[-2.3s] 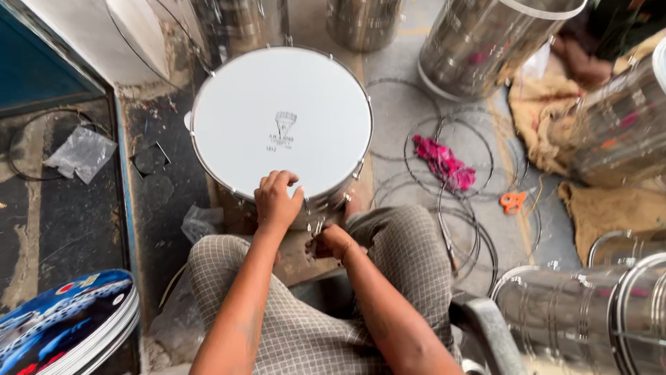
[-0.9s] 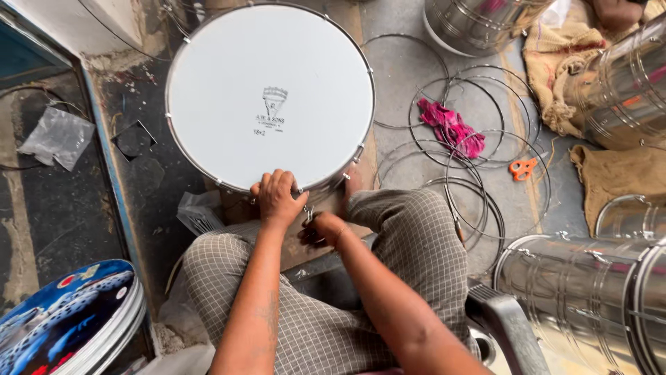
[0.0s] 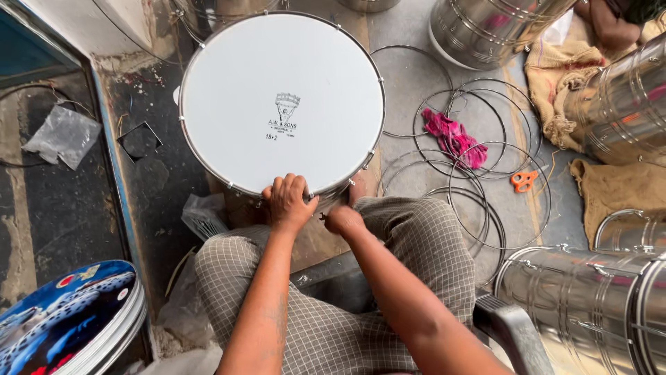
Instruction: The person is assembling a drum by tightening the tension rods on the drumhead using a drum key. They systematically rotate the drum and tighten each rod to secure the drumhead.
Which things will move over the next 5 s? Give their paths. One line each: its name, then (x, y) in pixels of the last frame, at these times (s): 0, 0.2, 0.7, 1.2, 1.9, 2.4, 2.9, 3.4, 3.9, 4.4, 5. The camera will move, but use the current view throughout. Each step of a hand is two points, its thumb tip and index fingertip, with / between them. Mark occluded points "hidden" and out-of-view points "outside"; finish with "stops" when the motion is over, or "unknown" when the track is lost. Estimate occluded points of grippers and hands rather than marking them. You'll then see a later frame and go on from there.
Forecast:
steel drum with white printed drumhead: (282, 108) (281, 107) (282, 108) (282, 107) (282, 105) (280, 112) (280, 115) (276, 114) (281, 115) (297, 127) (295, 122)
small metal wrench (drum key): (324, 217) (320, 228) (322, 219) (323, 210) (331, 216) (337, 221) (329, 219) (322, 216) (395, 166) (391, 158) (343, 221)
left hand: (316, 197)/(304, 190) (317, 197)/(305, 190) (316, 198)/(305, 193) (317, 197)/(304, 191) (318, 197)/(305, 191) (317, 199)/(305, 193) (315, 201)/(303, 196) (315, 202)/(302, 195) (313, 200)/(292, 188) (265, 194)/(260, 199) (330, 214)/(299, 166)
right hand: (328, 223)/(327, 224) (315, 235)/(313, 237) (293, 212)/(288, 207) (325, 215)/(326, 216) (300, 215)/(294, 211) (333, 233)/(336, 239) (289, 213)/(288, 206) (324, 217)/(324, 222) (384, 170)/(386, 175) (376, 159)/(382, 169) (340, 232)/(335, 231)

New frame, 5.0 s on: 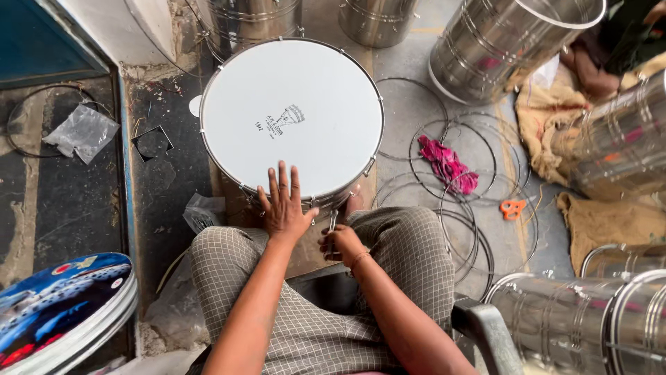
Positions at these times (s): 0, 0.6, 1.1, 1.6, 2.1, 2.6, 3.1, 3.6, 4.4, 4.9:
steel drum with white printed drumhead: (291, 125) (282, 115) (282, 115) stops
small metal wrench (drum key): (332, 223) (305, 219) (339, 194) (306, 219) (317, 211) (318, 210) (319, 210) (313, 215) (303, 223) (312, 221)
left hand: (318, 212)/(292, 164) (311, 202)/(297, 191) stops
right hand: (329, 233)/(324, 232) (290, 223)/(289, 217) (327, 211)/(328, 211) (290, 219)/(288, 216) (329, 210)/(329, 211) (295, 214)/(293, 212) (324, 217)/(326, 218) (295, 214)/(292, 211) (297, 231)/(294, 232) (310, 222)/(307, 221)

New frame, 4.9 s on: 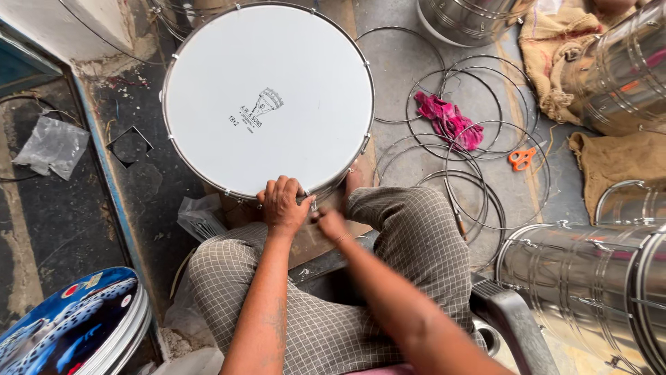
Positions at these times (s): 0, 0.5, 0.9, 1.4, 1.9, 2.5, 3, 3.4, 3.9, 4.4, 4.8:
steel drum with white printed drumhead: (267, 104) (268, 108) (267, 106) (266, 109) (276, 113) (273, 123) (267, 114) (266, 108) (265, 114) (267, 110) (266, 108)
small metal wrench (drum key): (315, 214) (313, 221) (311, 210) (338, 198) (399, 127) (348, 187) (317, 221) (323, 217) (330, 211) (324, 208) (318, 206)
left hand: (313, 199)/(298, 192) (314, 199)/(299, 193) (313, 201)/(298, 196) (313, 201)/(297, 195) (260, 190)/(232, 191) (235, 177)/(204, 177) (320, 196)/(302, 189) (320, 196)/(303, 192) (308, 201)/(294, 197) stops
right hand: (313, 215)/(310, 214) (310, 230)/(307, 231) (297, 215)/(291, 212) (341, 203)/(341, 203) (383, 131)/(386, 139) (336, 193)/(338, 195) (312, 228)/(311, 229) (301, 214)/(299, 210) (336, 220)/(339, 217) (281, 213)/(281, 207) (330, 210)/(328, 208)

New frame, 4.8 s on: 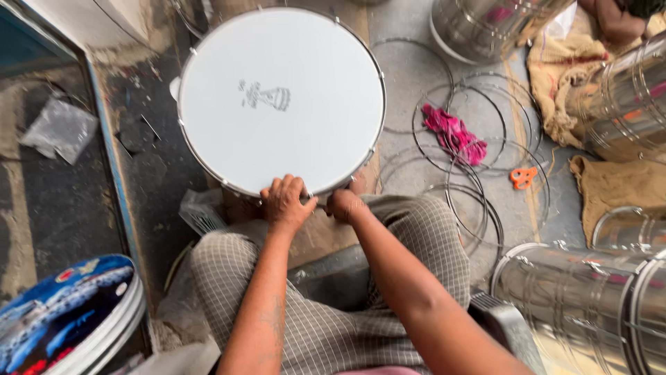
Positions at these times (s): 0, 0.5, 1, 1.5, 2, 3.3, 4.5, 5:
steel drum with white printed drumhead: (281, 106) (280, 108) (282, 106) (282, 105) (282, 105) (282, 105) (283, 103) (294, 123)
small metal wrench (drum key): (323, 207) (323, 205) (323, 203) hidden hidden (322, 210) (324, 206) (410, 150)
left hand: (316, 200)/(303, 195) (315, 198)/(301, 193) (317, 197)/(303, 191) (316, 199)/(302, 194) (317, 199)/(302, 195) (317, 200)/(304, 194) (320, 198)/(306, 193) (285, 193)/(258, 193)
right hand: (334, 211)/(332, 210) (293, 217)/(291, 212) (336, 205)/(338, 201) (288, 219)/(285, 212) (292, 211)/(290, 212) (322, 210)/(328, 218) (329, 213)/(330, 216) (397, 149)/(399, 160)

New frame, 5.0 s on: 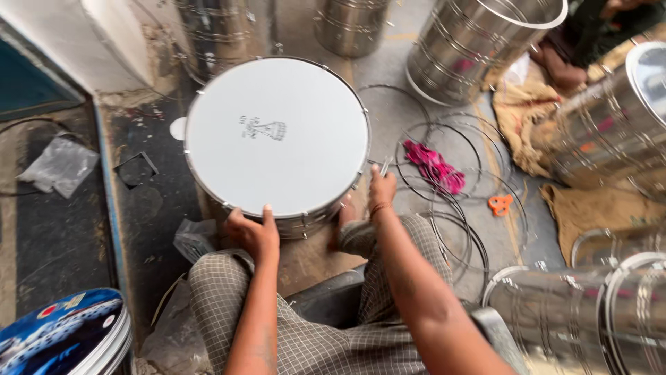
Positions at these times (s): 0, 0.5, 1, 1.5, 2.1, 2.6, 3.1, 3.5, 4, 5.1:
steel drum with white printed drumhead: (278, 143) (279, 148) (276, 135) (263, 131) (267, 129) stops
small metal wrench (drum key): (385, 167) (359, 197) (314, 237) (313, 232) (312, 226) (311, 226) (310, 227) (300, 233) (307, 223) (308, 223)
left hand: (270, 206)/(244, 207) (228, 203)/(215, 201) (307, 223)/(288, 180) (308, 213)/(293, 207) stops
right hand: (374, 166)/(376, 176) (343, 197)/(345, 206) (309, 244)/(306, 244) (281, 234)/(275, 232) (318, 228)/(318, 229) (277, 226)/(273, 220) (318, 225)/(319, 222) (285, 240)/(284, 240) (315, 229)/(319, 225) (316, 229)/(316, 228)

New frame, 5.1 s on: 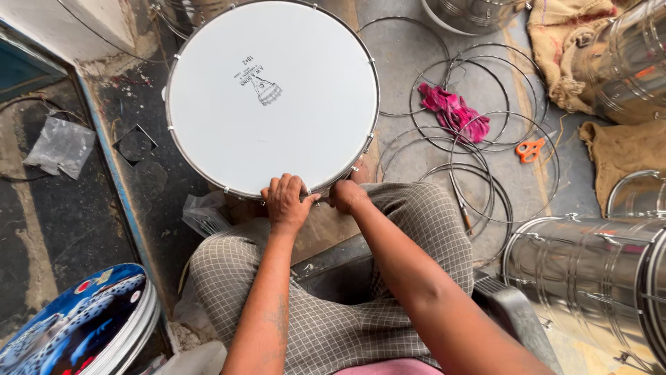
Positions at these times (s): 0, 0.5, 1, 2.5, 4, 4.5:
steel drum with white printed drumhead: (273, 102) (272, 101) (276, 104) (283, 115) (277, 112) (272, 105)
small metal wrench (drum key): (325, 200) (313, 211) (324, 205) (403, 128) (317, 219) (309, 210)
left hand: (319, 197)/(303, 190) (319, 195)/(302, 189) (322, 196)/(304, 189) (308, 193)/(271, 181) (317, 211)/(284, 166) (310, 199)/(294, 192)
right hand: (334, 205)/(334, 204) (304, 220)/(304, 219) (330, 209)/(334, 208) (389, 130)/(394, 139) (314, 228)/(313, 226) (295, 216)/(295, 210)

